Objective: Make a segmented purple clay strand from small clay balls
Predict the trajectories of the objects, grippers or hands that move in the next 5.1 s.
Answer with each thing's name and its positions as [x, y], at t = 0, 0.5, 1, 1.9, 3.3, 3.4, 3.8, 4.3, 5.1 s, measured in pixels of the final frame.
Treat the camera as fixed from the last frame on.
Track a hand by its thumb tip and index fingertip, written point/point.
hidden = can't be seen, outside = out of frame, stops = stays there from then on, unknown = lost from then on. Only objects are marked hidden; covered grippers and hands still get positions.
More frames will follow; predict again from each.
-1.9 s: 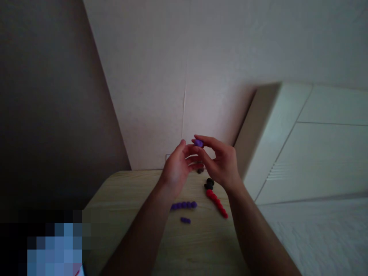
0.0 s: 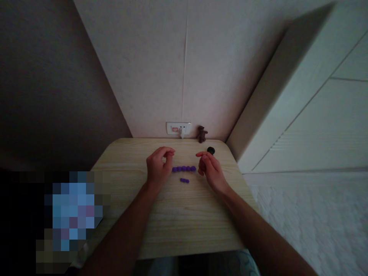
left hand: [170, 153]/[175, 153] [171, 153]/[176, 154] [171, 154]/[176, 155] [170, 154]/[176, 155] [171, 154]/[176, 155] [172, 154]/[176, 155] [185, 162]/[188, 161] [194, 171]/[195, 165] [189, 166]/[191, 164]
right hand: [202, 154]/[197, 157] [202, 155]/[200, 166] [202, 158]/[202, 164] unknown

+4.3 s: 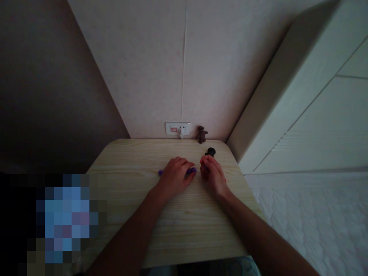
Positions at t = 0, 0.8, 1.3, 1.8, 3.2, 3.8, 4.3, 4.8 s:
left hand: [194, 173]/[195, 167] [189, 168]/[191, 165] [188, 168]/[190, 166] [188, 168]/[190, 164] [190, 168]/[193, 164] [190, 168]/[193, 164] [188, 167]/[191, 159] [189, 167]/[190, 164]
right hand: [202, 160]/[203, 164] [195, 161]/[197, 161] [194, 164]/[195, 163] [193, 163]/[195, 164] [191, 166]/[193, 165] stops

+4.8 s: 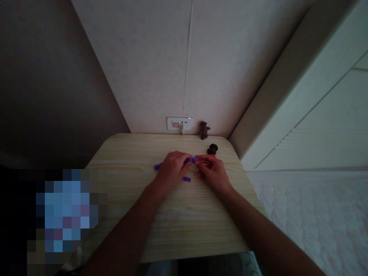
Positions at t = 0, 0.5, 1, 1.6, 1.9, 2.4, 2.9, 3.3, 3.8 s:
left hand: [191, 163]/[192, 160] [191, 163]/[192, 160] [191, 163]/[193, 160] [191, 163]/[193, 160] [190, 163]/[192, 152] stops

